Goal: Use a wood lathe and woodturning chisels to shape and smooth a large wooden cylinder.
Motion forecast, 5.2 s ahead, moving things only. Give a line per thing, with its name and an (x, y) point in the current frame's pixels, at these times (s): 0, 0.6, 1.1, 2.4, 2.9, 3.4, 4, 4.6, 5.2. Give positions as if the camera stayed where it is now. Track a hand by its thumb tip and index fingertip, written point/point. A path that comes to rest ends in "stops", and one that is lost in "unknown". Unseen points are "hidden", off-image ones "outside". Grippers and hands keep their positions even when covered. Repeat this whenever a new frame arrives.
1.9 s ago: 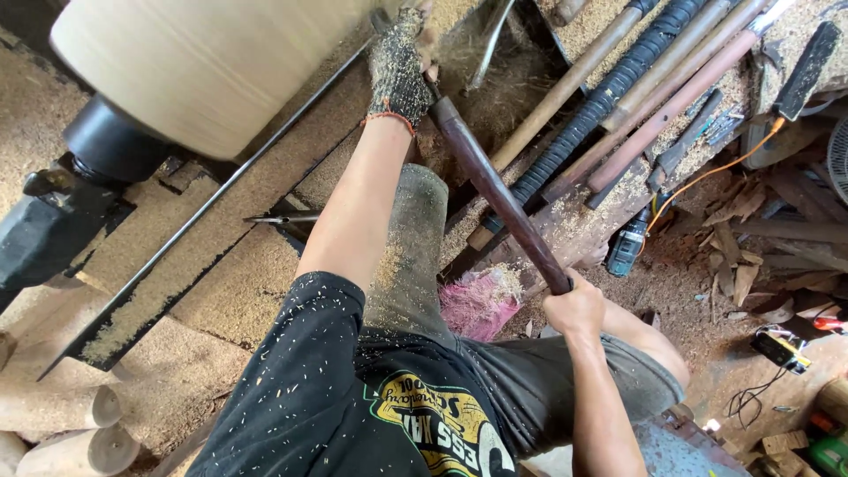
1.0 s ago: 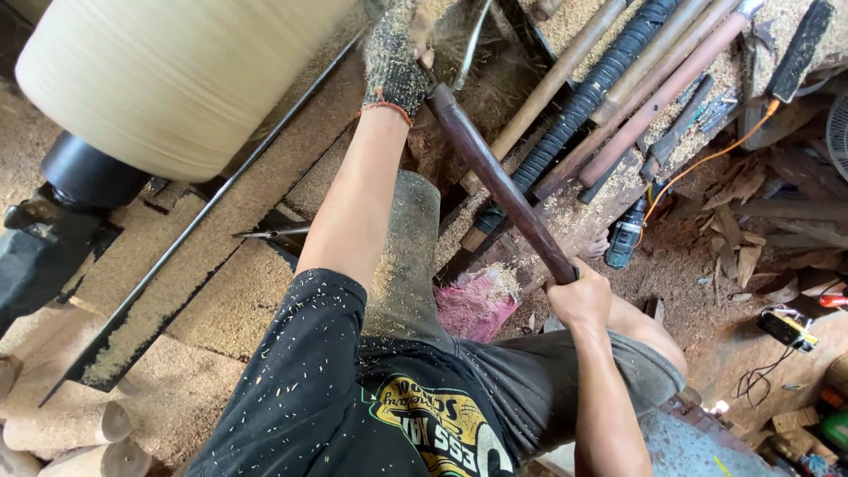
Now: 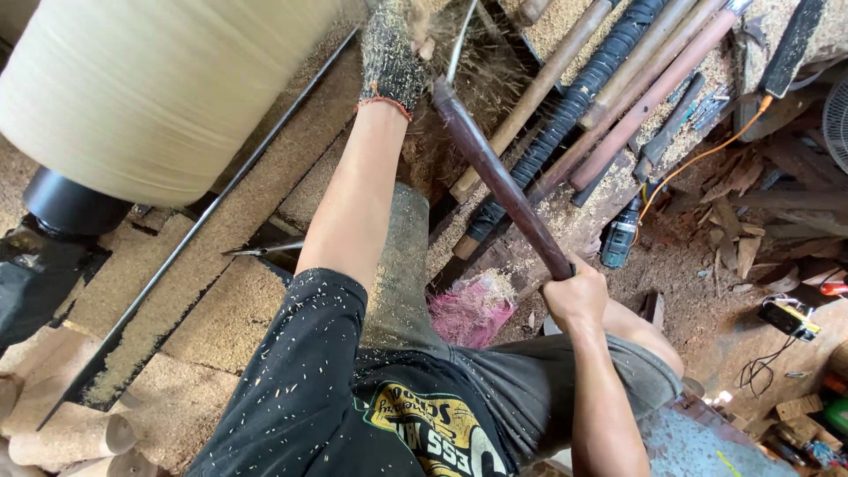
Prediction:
long chisel with dark reddish-brown handle: (476, 147) (479, 141) (481, 137) (486, 130) (477, 140) (461, 157) (466, 151) (472, 144) (480, 131)
left hand: (400, 16)/(409, 29) (400, 2)/(418, 14) (403, 6)/(423, 14) outside (433, 9)/outside (391, 6)/(401, 8) outside/(406, 8) outside outside

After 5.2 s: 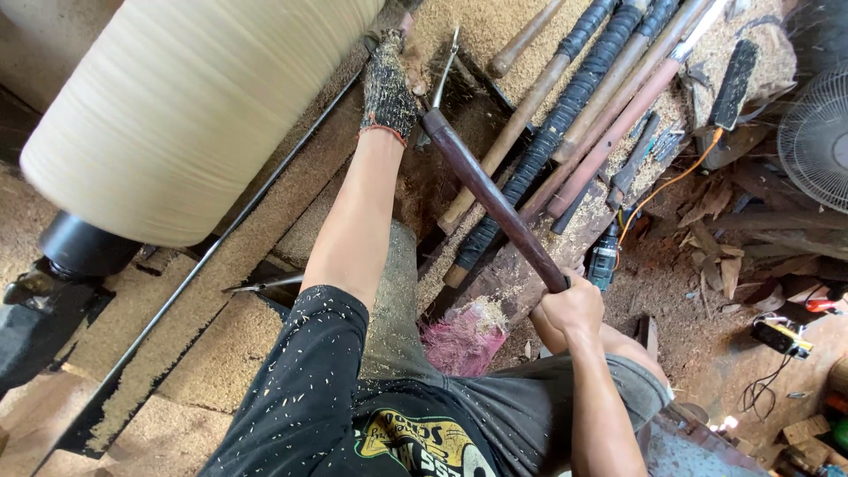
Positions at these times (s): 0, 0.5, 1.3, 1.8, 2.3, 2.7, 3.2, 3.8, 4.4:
long chisel with dark reddish-brown handle: (468, 167) (471, 162) (474, 155) (473, 150) (456, 178) (420, 222) (414, 236) (410, 249) (398, 257)
left hand: (403, 24)/(415, 42) (404, 32)/(414, 49) (411, 28)/(428, 36) (414, 19)/(430, 35) (364, 50)/(368, 43) (322, 90)/(336, 94) (308, 116)/(316, 107) (278, 131)/(286, 112) (280, 150)/(287, 151)
right hand: (552, 289)/(551, 275) (556, 288)/(554, 273) (552, 281)/(555, 263) (545, 285)/(546, 262) (533, 306)/(532, 288) (524, 328)/(522, 301) (516, 333)/(518, 312) (516, 337)/(516, 320) (512, 338)/(512, 322)

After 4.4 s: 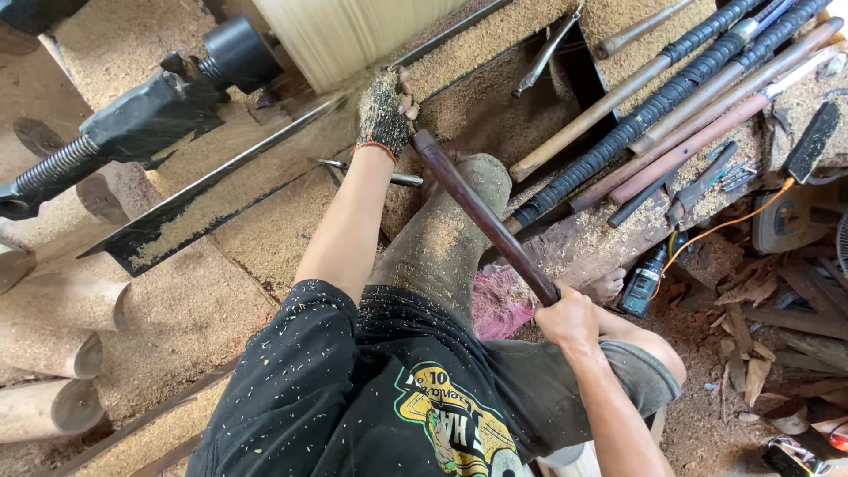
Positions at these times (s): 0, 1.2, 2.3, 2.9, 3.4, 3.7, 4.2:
long chisel with dark reddish-brown handle: (464, 192) (447, 197) (561, 127) (813, 51) (814, 59) (809, 62) (785, 89)
left hand: (400, 72)/(404, 76) (378, 80)/(380, 85) (373, 5)/outside outside outside (456, 227)/(455, 194) (461, 225)/(468, 195)
right hand: (544, 300)/(547, 290) (536, 300)/(542, 289) (564, 270)/(580, 260) (704, 184)/(707, 194) (703, 132)/(701, 151) (666, 153)/(712, 158) (579, 151)/(604, 133)

